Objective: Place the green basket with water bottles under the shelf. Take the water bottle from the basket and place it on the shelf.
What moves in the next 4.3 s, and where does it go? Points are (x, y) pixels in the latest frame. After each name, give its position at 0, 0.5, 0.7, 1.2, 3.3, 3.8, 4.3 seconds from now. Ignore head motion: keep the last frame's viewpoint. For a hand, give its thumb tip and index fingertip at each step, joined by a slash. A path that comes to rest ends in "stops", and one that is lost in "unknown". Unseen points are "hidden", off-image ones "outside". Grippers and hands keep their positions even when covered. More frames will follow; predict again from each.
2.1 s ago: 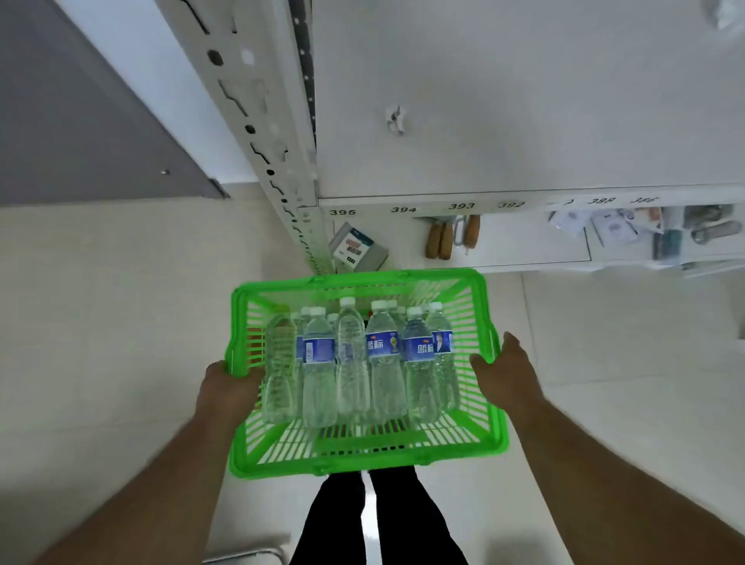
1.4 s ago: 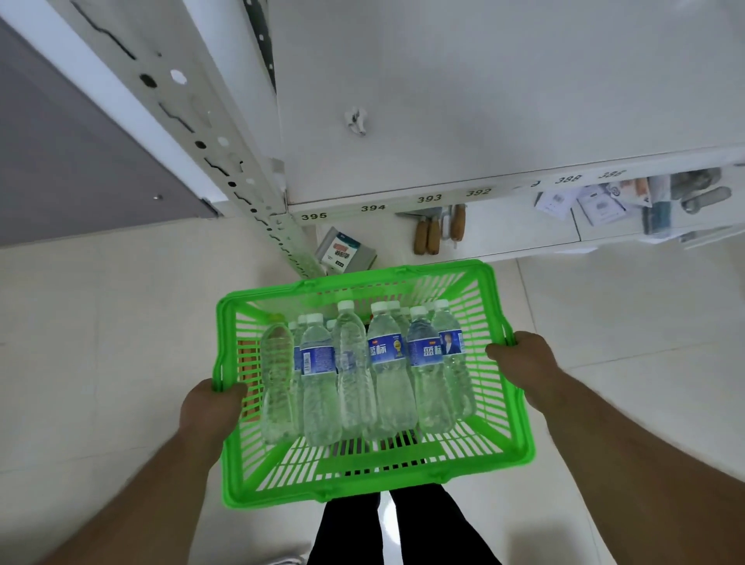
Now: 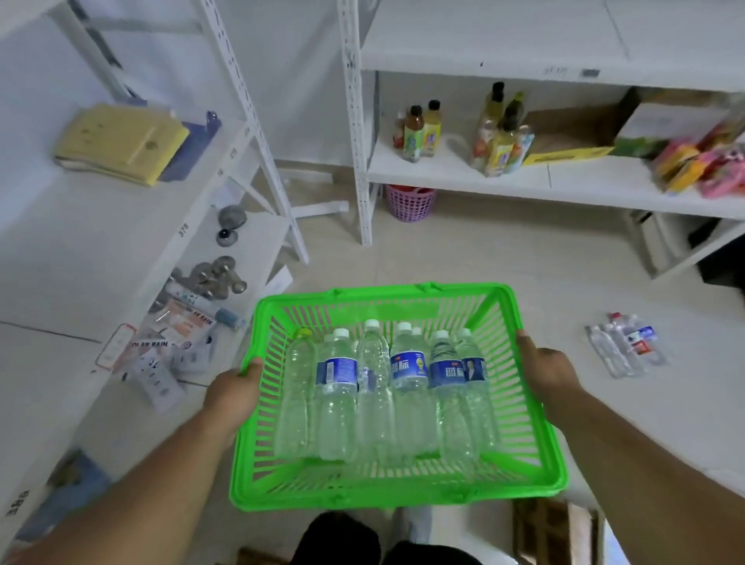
green plastic basket: (393, 398) (411, 295) (416, 271) (424, 257) (416, 279) stops
blue-label water bottle: (338, 394) (369, 261) (380, 233) (402, 221) (390, 260) (391, 250) (393, 171)
unlabeled clear water bottle: (374, 390) (395, 264) (404, 236) (420, 223) (404, 257) (406, 249) (418, 160)
blue-label water bottle: (411, 388) (423, 267) (429, 239) (438, 226) (415, 248) (415, 248) hidden
blue-label water bottle: (451, 396) (453, 283) (456, 255) (457, 236) (431, 248) (431, 248) hidden
blue-label water bottle: (477, 389) (474, 276) (475, 247) (471, 228) (429, 233) (429, 233) hidden
left hand: (259, 355)/(252, 384) (317, 228)/(309, 256) (333, 204)/(324, 230) (363, 201)/(356, 223) (397, 265)/(385, 267) (397, 255)/(388, 257) (401, 182)/(396, 176)
right hand: (522, 330)/(520, 374) (526, 237)/(512, 271) (524, 216)/(510, 246) (507, 214)/(497, 235) (402, 246)/(405, 250) (402, 238)/(409, 239) (415, 148)/(420, 154)

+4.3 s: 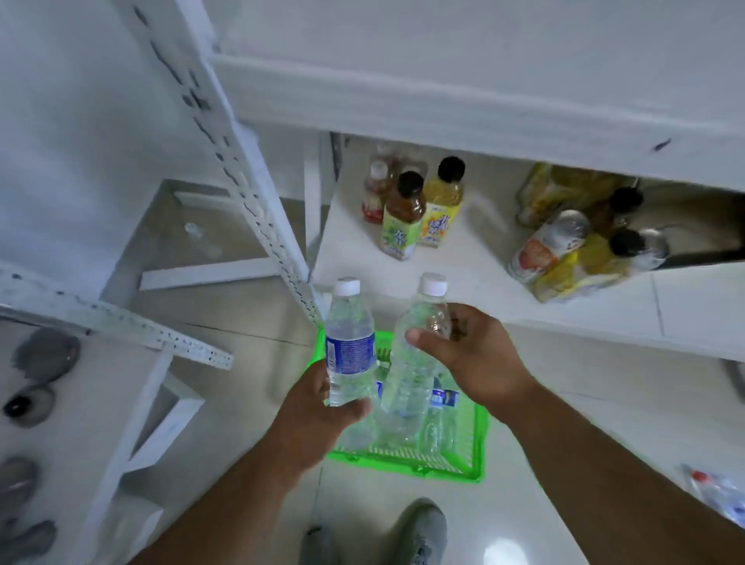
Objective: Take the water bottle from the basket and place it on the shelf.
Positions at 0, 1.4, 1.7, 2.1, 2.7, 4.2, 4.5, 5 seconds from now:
blue-label water bottle: (350, 365) hidden hidden outside outside outside stops
unlabeled clear water bottle: (414, 361) hidden hidden outside outside outside stops

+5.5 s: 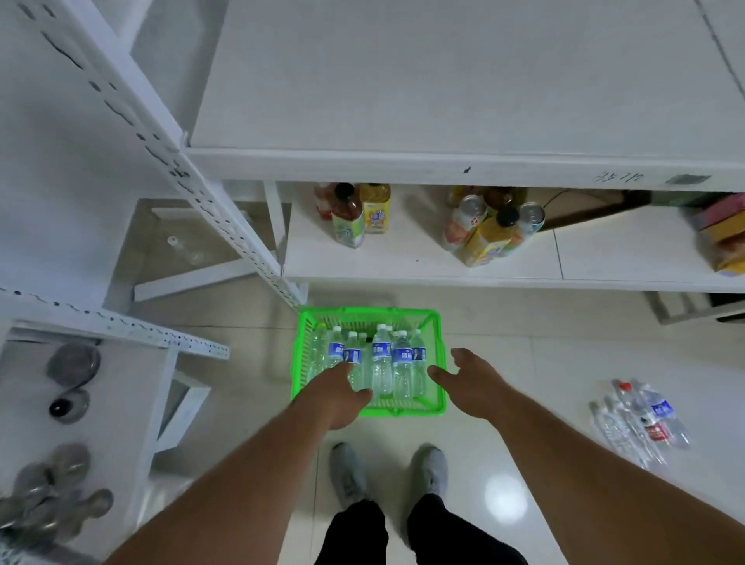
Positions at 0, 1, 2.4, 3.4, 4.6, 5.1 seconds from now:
blue-label water bottle: (381, 360) (383, 357) (368, 354) (366, 308) outside outside
blue-label water bottle: (402, 365) (401, 364) (399, 350) (656, 238) outside outside
left hand: (371, 388)/(350, 358) (393, 366)/(371, 363) (378, 368)/(364, 370) (434, 374)/(362, 291) outside outside
right hand: (427, 366)/(453, 349) (400, 347)/(408, 354) (393, 338)/(398, 339) (616, 152)/(621, 108) outside outside

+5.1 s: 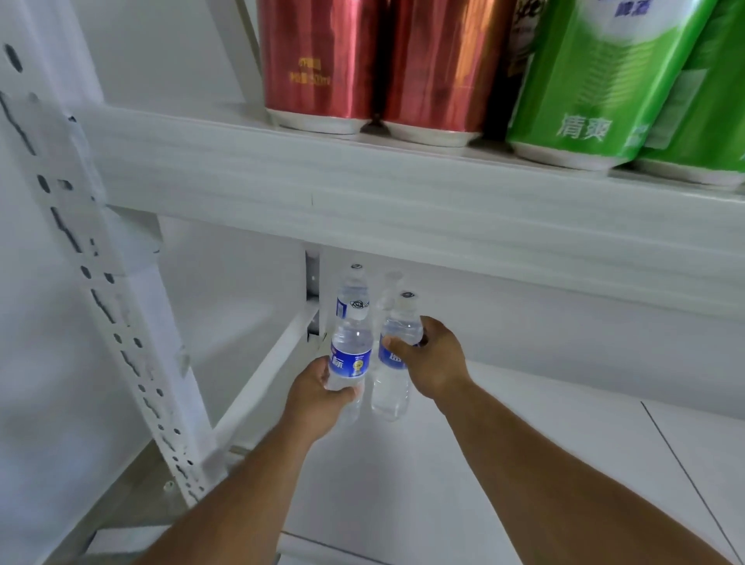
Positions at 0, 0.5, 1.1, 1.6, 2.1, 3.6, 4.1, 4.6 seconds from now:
blue-label water bottle: (350, 361) (344, 338) stops
blue-label water bottle: (397, 355) (388, 344) stops
left hand: (360, 389)/(347, 364) (353, 365)/(347, 342) (351, 365)/(344, 338) (348, 414)/(328, 369) (333, 544)/(337, 463) outside outside outside
right hand: (387, 338)/(398, 330) (378, 333)/(388, 322) (374, 340)/(391, 322) (382, 381)/(407, 363) (360, 541)/(400, 465) outside outside outside

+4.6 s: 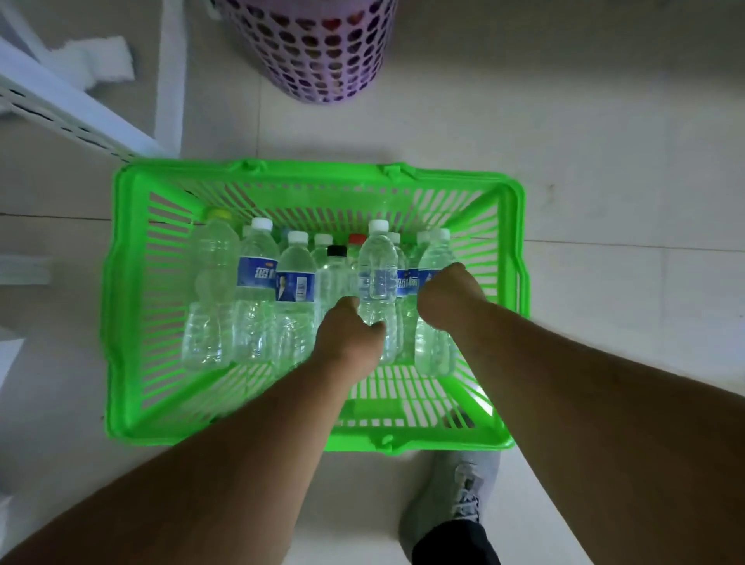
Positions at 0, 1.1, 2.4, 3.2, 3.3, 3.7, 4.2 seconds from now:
left hand: (378, 317)/(352, 292) (404, 314)/(361, 300) unknown
right hand: (435, 294)/(440, 287) (396, 274)/(422, 283) unknown

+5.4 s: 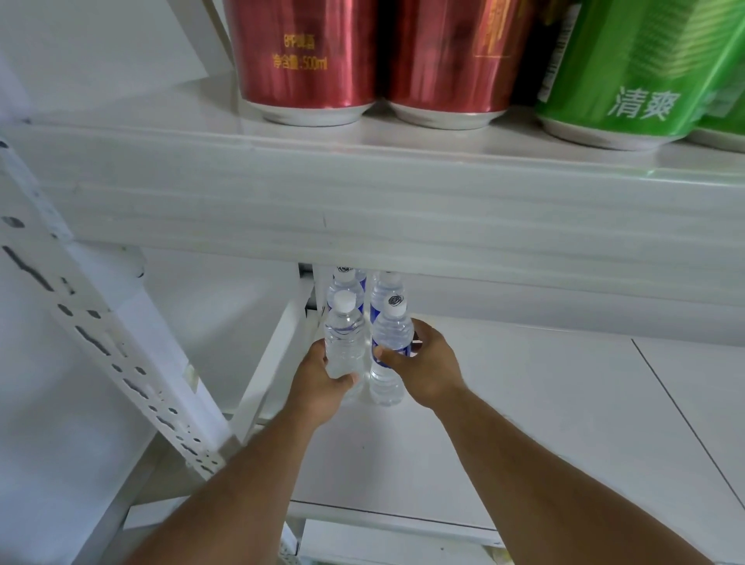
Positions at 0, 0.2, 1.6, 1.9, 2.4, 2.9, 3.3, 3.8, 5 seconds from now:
left hand: (355, 375)/(342, 347) (358, 378)/(343, 348) (350, 478)/(340, 412) outside/(343, 481) outside outside outside outside outside
right hand: (378, 351)/(389, 335) (374, 358)/(390, 334) (387, 483)/(423, 417) outside/(423, 484) outside outside outside outside outside

